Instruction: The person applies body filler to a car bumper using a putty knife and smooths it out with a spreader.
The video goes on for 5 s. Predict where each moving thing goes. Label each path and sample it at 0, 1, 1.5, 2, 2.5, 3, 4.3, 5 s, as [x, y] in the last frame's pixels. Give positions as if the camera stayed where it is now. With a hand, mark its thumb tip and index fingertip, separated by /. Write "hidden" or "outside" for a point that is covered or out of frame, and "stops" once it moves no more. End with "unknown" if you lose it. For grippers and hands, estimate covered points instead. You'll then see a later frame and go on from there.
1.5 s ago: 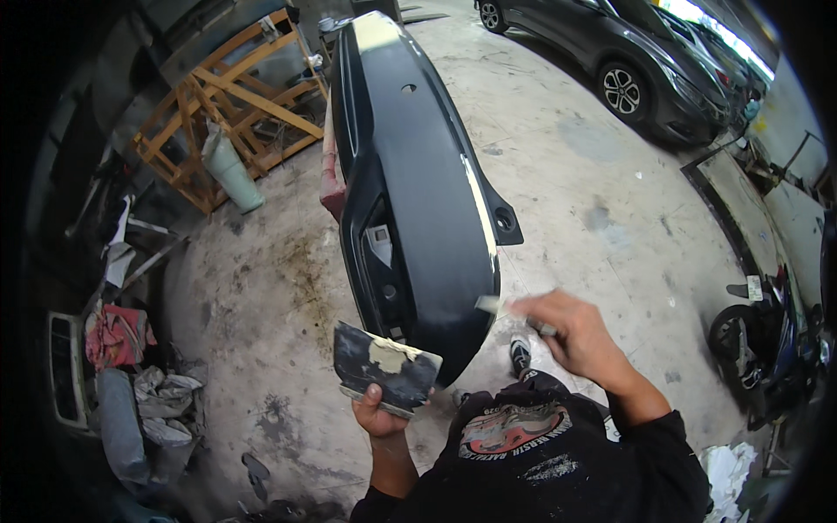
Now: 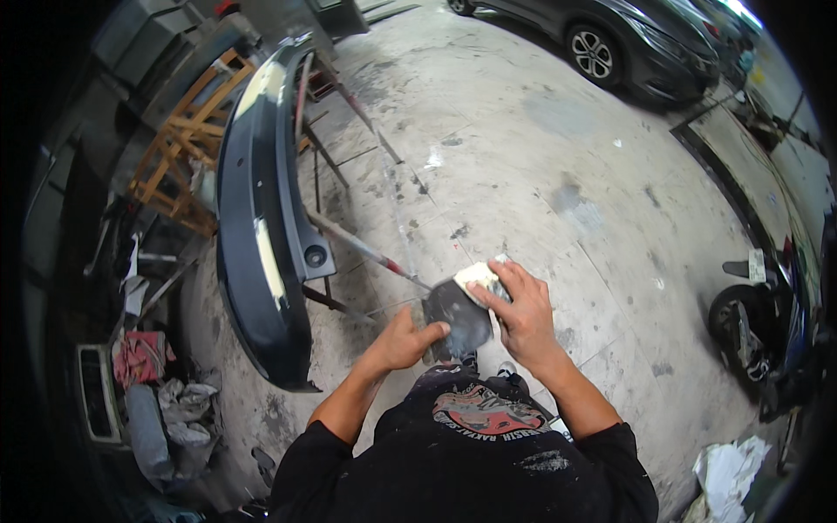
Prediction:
wide dark metal putty scraper: [456, 318] [466, 158] [479, 107] [474, 79] [437, 62] [398, 43] [406, 21] [396, 20]
filler-coated spreader blade: [479, 280] [470, 138] [486, 110] [482, 65] [450, 39] [415, 44] [413, 7] [409, 4]
left hand: [444, 324]/[452, 309] [471, 182]/[477, 177] [485, 126]/[489, 122] [479, 95]/[483, 88] [437, 68]/[437, 64] [402, 50]/[396, 44] [405, 22]/[405, 21] [391, 20]/[395, 22]
right hand: [501, 309]/[472, 287] [486, 167]/[475, 134] [508, 130]/[489, 102] [491, 80]/[481, 59] [452, 48]/[439, 34] [429, 49]/[416, 39] [425, 10]/[415, 5] [411, 6]/[409, 4]

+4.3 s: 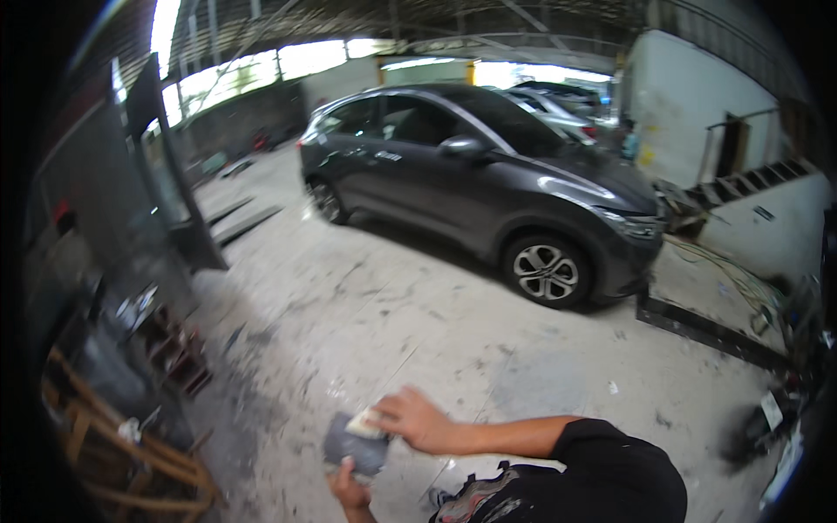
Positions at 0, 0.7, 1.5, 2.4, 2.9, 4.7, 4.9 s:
wide dark metal putty scraper: [354, 446] [304, 384] [273, 302] [236, 290] [235, 279] [157, 334] [148, 353]
filler-coated spreader blade: [368, 422] [325, 346] [276, 304] [238, 275] [227, 262] [162, 331] [146, 346]
left hand: [359, 461]/[348, 439] [293, 393]/[301, 387] [288, 314]/[289, 310] [236, 290]/[233, 291] [234, 277]/[231, 289] [158, 334]/[158, 340] [151, 352]/[149, 358]
right hand: [404, 428]/[373, 418] [333, 358]/[322, 343] [293, 308]/[274, 299] [249, 270]/[237, 271] [234, 262]/[226, 262] [158, 335]/[159, 340] [142, 344]/[140, 347]

